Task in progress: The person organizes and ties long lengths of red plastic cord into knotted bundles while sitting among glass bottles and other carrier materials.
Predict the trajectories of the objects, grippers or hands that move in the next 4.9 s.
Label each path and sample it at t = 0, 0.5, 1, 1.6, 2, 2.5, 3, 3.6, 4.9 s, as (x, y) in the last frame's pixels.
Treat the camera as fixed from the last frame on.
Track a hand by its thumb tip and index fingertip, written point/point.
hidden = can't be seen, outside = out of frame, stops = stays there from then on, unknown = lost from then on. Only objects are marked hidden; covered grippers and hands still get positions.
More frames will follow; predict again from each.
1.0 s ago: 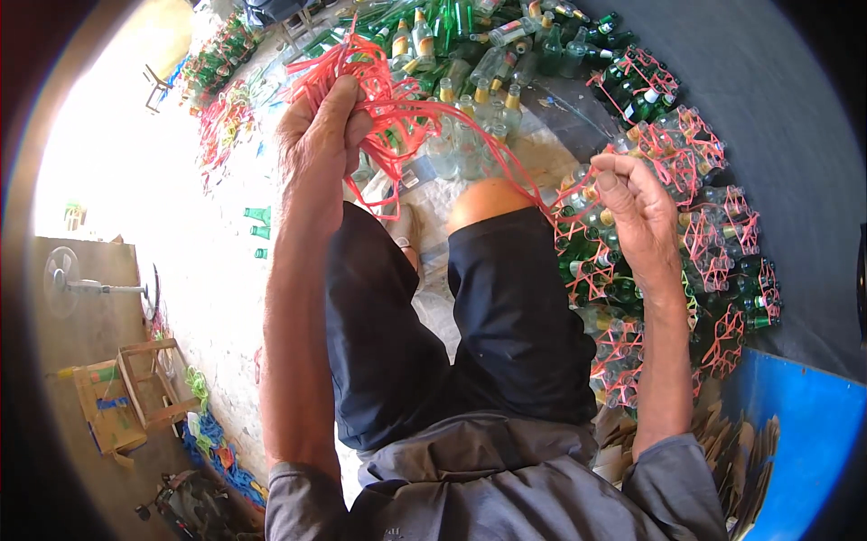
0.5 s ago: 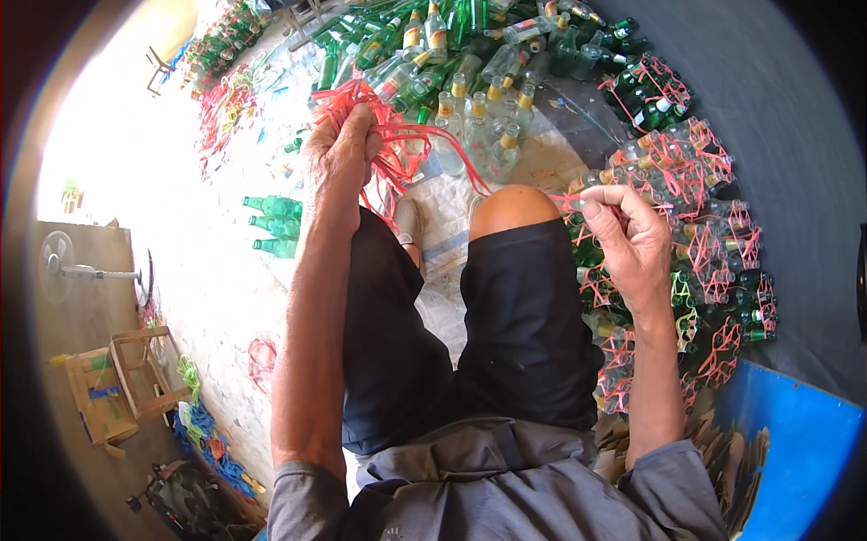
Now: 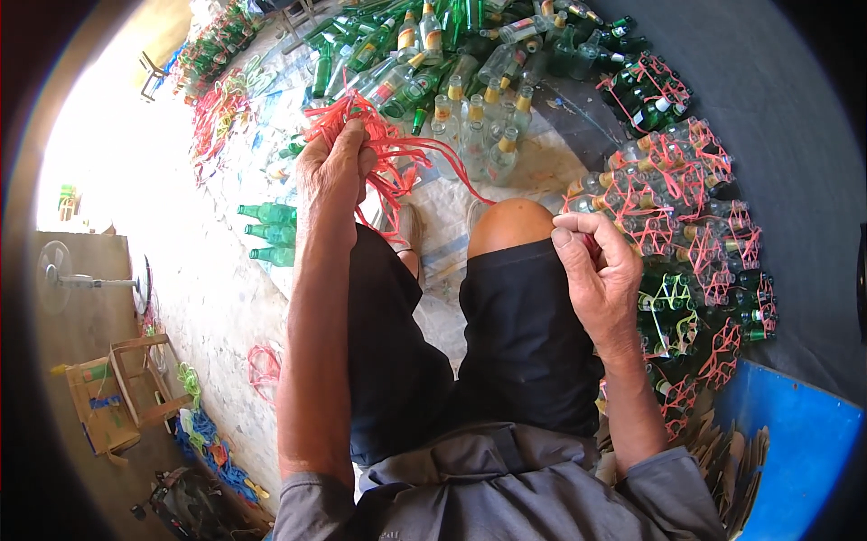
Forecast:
bundle of red plastic cord: (355, 135) (357, 134) (370, 136) (386, 143) (388, 151) (395, 121) (389, 117) (375, 132) (417, 143)
left hand: (361, 119)/(370, 137) (355, 122)/(361, 140) (357, 124)/(361, 144) (363, 125)/(367, 146) (360, 127)/(366, 146) (353, 133)/(363, 151) (359, 132)/(367, 155) (370, 134)/(382, 153) (432, 144)/(438, 155)
right hand: (562, 234)/(564, 228) (623, 201)/(619, 196) (742, 229)/(749, 184) (810, 353)/(835, 303) (820, 371)/(849, 327) (801, 337)/(829, 297) (791, 311)/(819, 273) (790, 280)/(817, 235) (465, 185)/(468, 157)

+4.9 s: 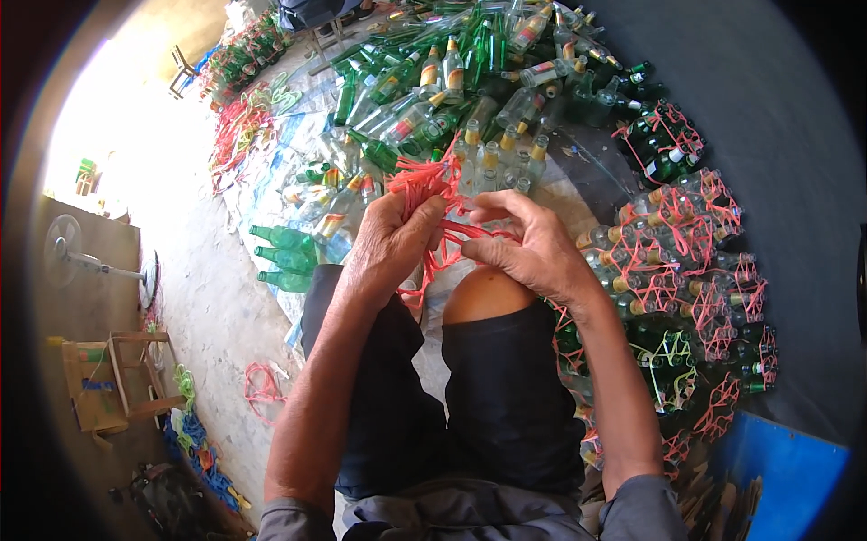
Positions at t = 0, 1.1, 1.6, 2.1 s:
bundle of red plastic cord: (425, 196) (484, 189) (550, 223) (644, 228)
left hand: (440, 198)/(446, 208) (490, 196)/(497, 200) (460, 200)/(467, 209) (410, 180)/(431, 192)
right hand: (470, 244)/(475, 213) (467, 227)/(476, 223) (551, 229)/(551, 231) (654, 223)/(652, 225)

